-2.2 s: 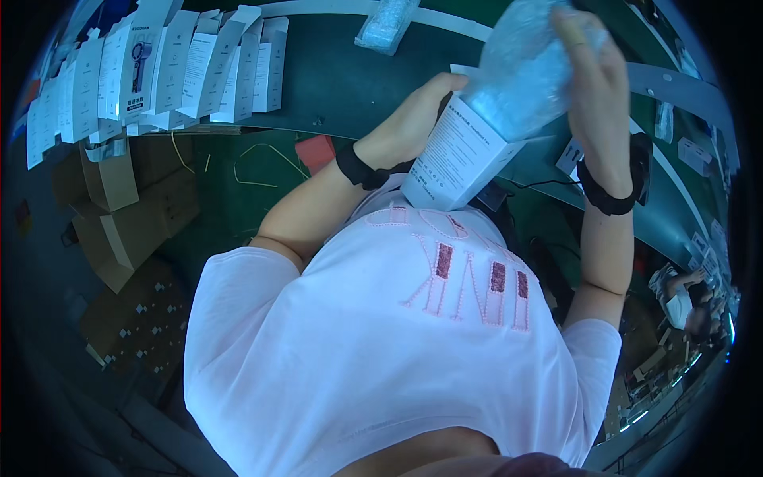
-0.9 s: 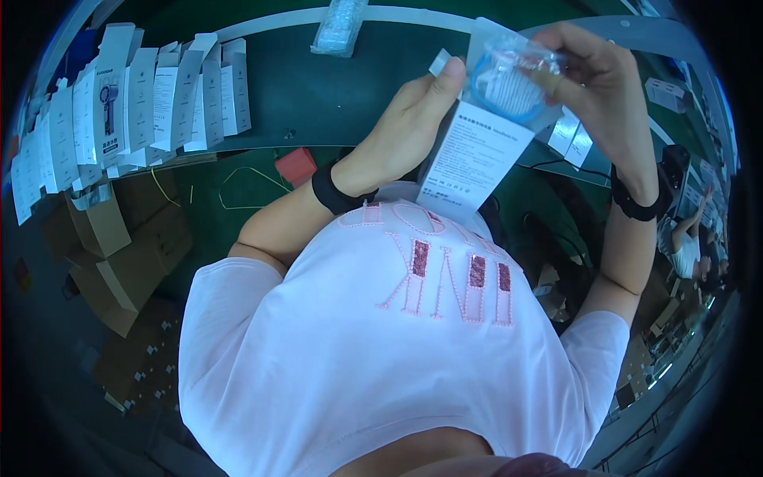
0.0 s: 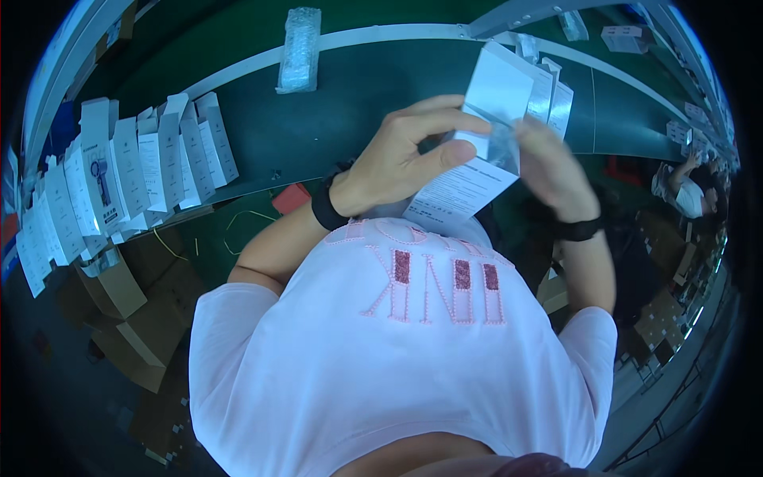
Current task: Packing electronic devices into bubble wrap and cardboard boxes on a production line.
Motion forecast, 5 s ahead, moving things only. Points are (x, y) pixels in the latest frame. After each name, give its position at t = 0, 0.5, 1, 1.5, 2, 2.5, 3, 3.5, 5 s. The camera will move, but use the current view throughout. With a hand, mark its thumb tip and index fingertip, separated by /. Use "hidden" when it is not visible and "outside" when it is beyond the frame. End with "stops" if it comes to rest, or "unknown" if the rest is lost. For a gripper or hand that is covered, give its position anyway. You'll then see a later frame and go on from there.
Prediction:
white cardboard product box: (467, 176) (492, 185) (538, 182) (619, 107) (613, 103) (613, 103) hidden hidden hidden
white cardboard product box: (540, 93) (540, 93) (540, 93) (527, 102) (499, 103) (357, 113) (364, 118) stops
small clear accessory bag: (527, 48) (527, 48) (527, 48) (527, 48) (506, 57) (436, 75) stops
blue handheld fan in bubble wrap: hidden hidden hidden outside outside outside (550, 26) (634, 127) (609, 187)
left hand: (472, 151)/(479, 116) (508, 172)/(501, 138) (557, 164)/(557, 141) (549, 98)/(502, 57) (515, 100)/(487, 70) (369, 123)/(336, 90) (558, 118)/(556, 57) (599, 151)/(607, 116) (554, 189)/(570, 148)
right hand: (521, 122)/(491, 110) (543, 161)/(528, 127) (567, 181)/(563, 151) (622, 108)/(633, 104) (502, 42)/(501, 37) (492, 33)/(502, 26) (572, 30)/(570, 20) (649, 163)/(662, 154) (624, 185)/(638, 156)

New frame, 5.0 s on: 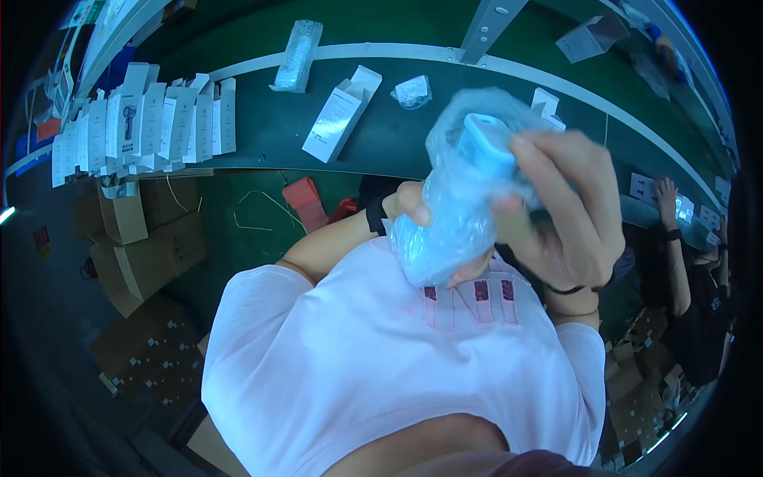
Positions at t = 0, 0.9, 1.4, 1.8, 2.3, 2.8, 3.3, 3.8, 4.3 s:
white cardboard product box: (336, 120) (336, 120) (336, 120) (336, 120) (336, 120) (336, 120) (336, 120) (359, 141) (322, 127)
blue handheld fan in bubble wrap: (465, 191) (433, 194) (299, 111) outside outside hidden hidden hidden hidden
blue handheld fan in bubble wrap: (298, 56) (298, 56) (298, 56) (298, 56) (304, 48) (299, 52) (447, 116) (379, 34) (311, 66)
left hand: (433, 201)/(501, 171) (413, 230)/(473, 190) (323, 122)/(384, 102) (270, 120)/(263, 108) (313, 81)/(294, 62) (316, 114)/(322, 65) (399, 146)/(376, 95) (346, 83)/(352, 95) (317, 71)/(345, 88)
right hand: (496, 193)/(520, 149) (437, 239)/(530, 145) (331, 73)/(339, 63) outside (331, 3)/outside (322, 55)/(283, 43) (457, 82)/(463, 69) outside (318, 69)/(326, 58)

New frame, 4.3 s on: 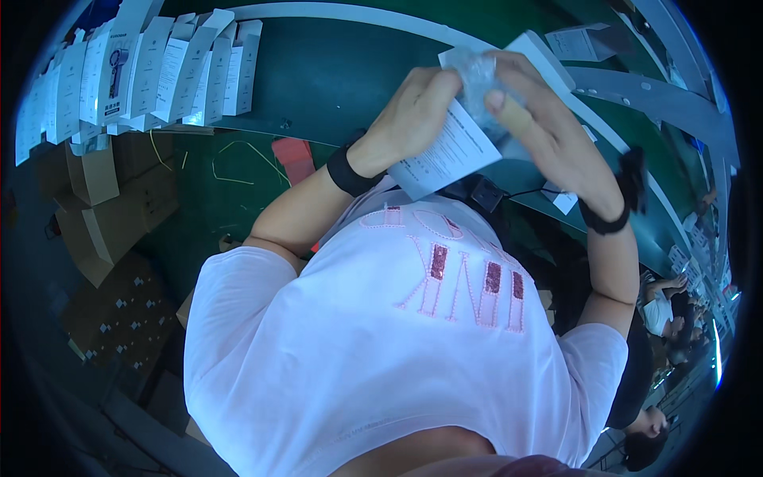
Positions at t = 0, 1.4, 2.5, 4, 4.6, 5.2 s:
white cardboard product box: (444, 149) (456, 190) (470, 184) (598, 172) (598, 172) hidden
white cardboard product box: hidden hidden hidden (454, 40) (424, 117) (431, 131)
blue handheld fan in bubble wrap: hidden hidden hidden (622, 63) (596, 60) (615, 152)
left hand: (457, 79)/(463, 100) (507, 146)/(514, 153) (477, 190)/(501, 135) (424, 55)/(460, 16) (440, 106)/(412, 61) (446, 120)/(420, 79)
right hand: (496, 104)/(482, 76) (502, 241)/(486, 211) (531, 189)/(535, 127) (620, 181)/(636, 200) (582, 50)/(590, 35) (602, 134)/(595, 129)

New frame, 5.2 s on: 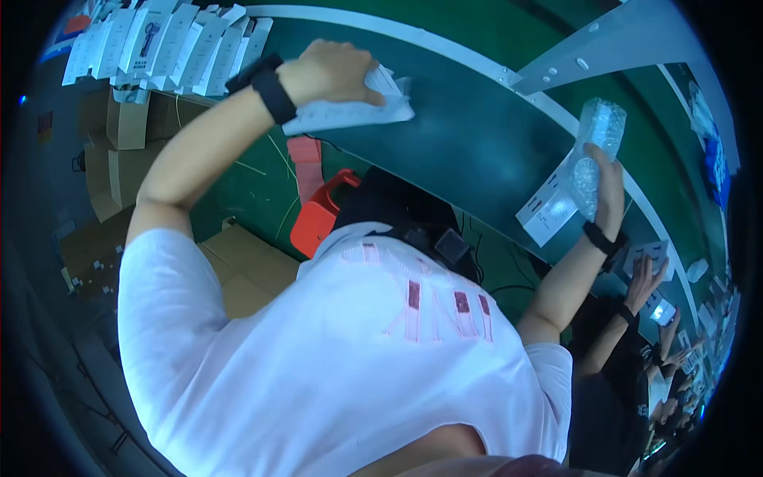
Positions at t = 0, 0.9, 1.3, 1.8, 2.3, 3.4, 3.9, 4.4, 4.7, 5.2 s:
white cardboard product box: (346, 105) (343, 100) (321, 95) stops
blue handheld fan in bubble wrap: (595, 155) (538, 144) (498, 118) (420, 92) (270, 61) (293, 55) (285, 69) (293, 81) (298, 84) (300, 84)
left hand: (380, 104)/(367, 67) (406, 136)/(380, 70) (461, 121)/(504, 140) (391, 81)/(436, 60) (320, 52)/(350, 7) (324, 5)/outside (334, 1)/(360, 3) (349, 7)/(377, 11) (352, 9)/(381, 15) (351, 6)/(383, 11)
right hand: (590, 146)/(587, 146) (495, 169)/(540, 143) (444, 162)/(515, 117) (463, 162)/(515, 125) (392, 143)/(436, 65) (382, 97)/(395, 89) (374, 95)/(371, 102) (380, 101)/(364, 105) (383, 106)/(373, 108) (383, 108)/(375, 112)

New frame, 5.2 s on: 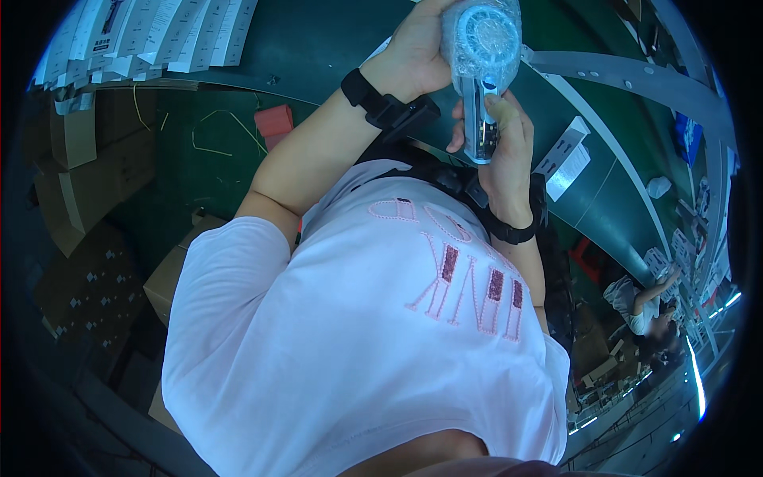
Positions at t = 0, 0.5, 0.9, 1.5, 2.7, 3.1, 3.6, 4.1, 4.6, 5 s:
blue handheld fan in bubble wrap: (482, 74) (479, 77) (476, 76) (475, 70) (477, 73) (476, 55) (533, 93) (583, 162) (583, 151) (579, 146)
left hand: outside/(504, 3) outside/(496, 5) outside/(494, 4) outside outside/(492, 2) outside/(492, 11) (523, 73)/(543, 89) (593, 111)/(606, 118) (594, 100)/(604, 101) (591, 94)/(600, 92)
right hand: (494, 98)/(469, 96) (498, 101)/(467, 101) (500, 104)/(467, 94) (487, 103)/(464, 90) (490, 107)/(466, 93) (493, 97)/(471, 86) (535, 139)/(522, 118) (576, 190)/(562, 158) (587, 180)/(562, 150) (585, 177)/(559, 147)

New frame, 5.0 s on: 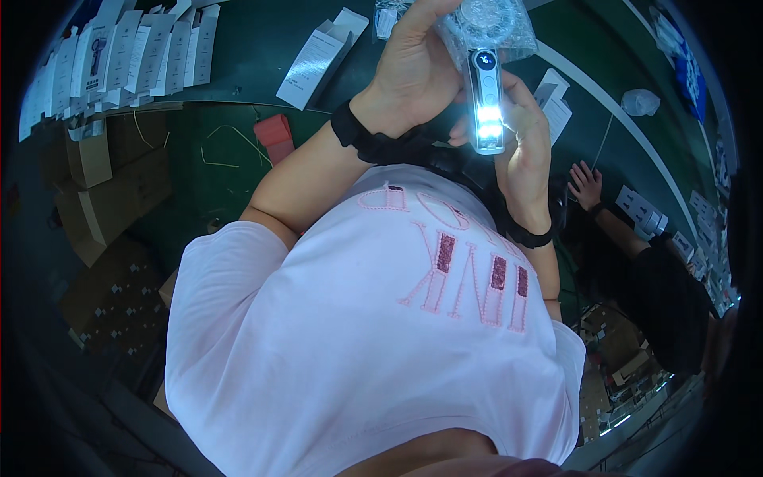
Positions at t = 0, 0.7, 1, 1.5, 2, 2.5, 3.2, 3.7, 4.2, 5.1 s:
blue handheld fan in bubble wrap: (484, 62) (481, 61) (484, 63) (485, 53) outside outside outside hidden hidden hidden
blue handheld fan in bubble wrap: hidden hidden hidden hidden hidden hidden hidden (157, 7) outside (362, 85)
left hand: outside outside outside outside outside (102, 87)/(123, 14) (85, 65)/(85, 36) (106, 28)/(115, 4) outside (320, 118)/(370, 104)
right hand: (511, 100)/(478, 79) (493, 96)/(471, 76) (497, 94)/(471, 78) (502, 86)/(471, 72) (489, 38)/(454, 35) outside outside unknown

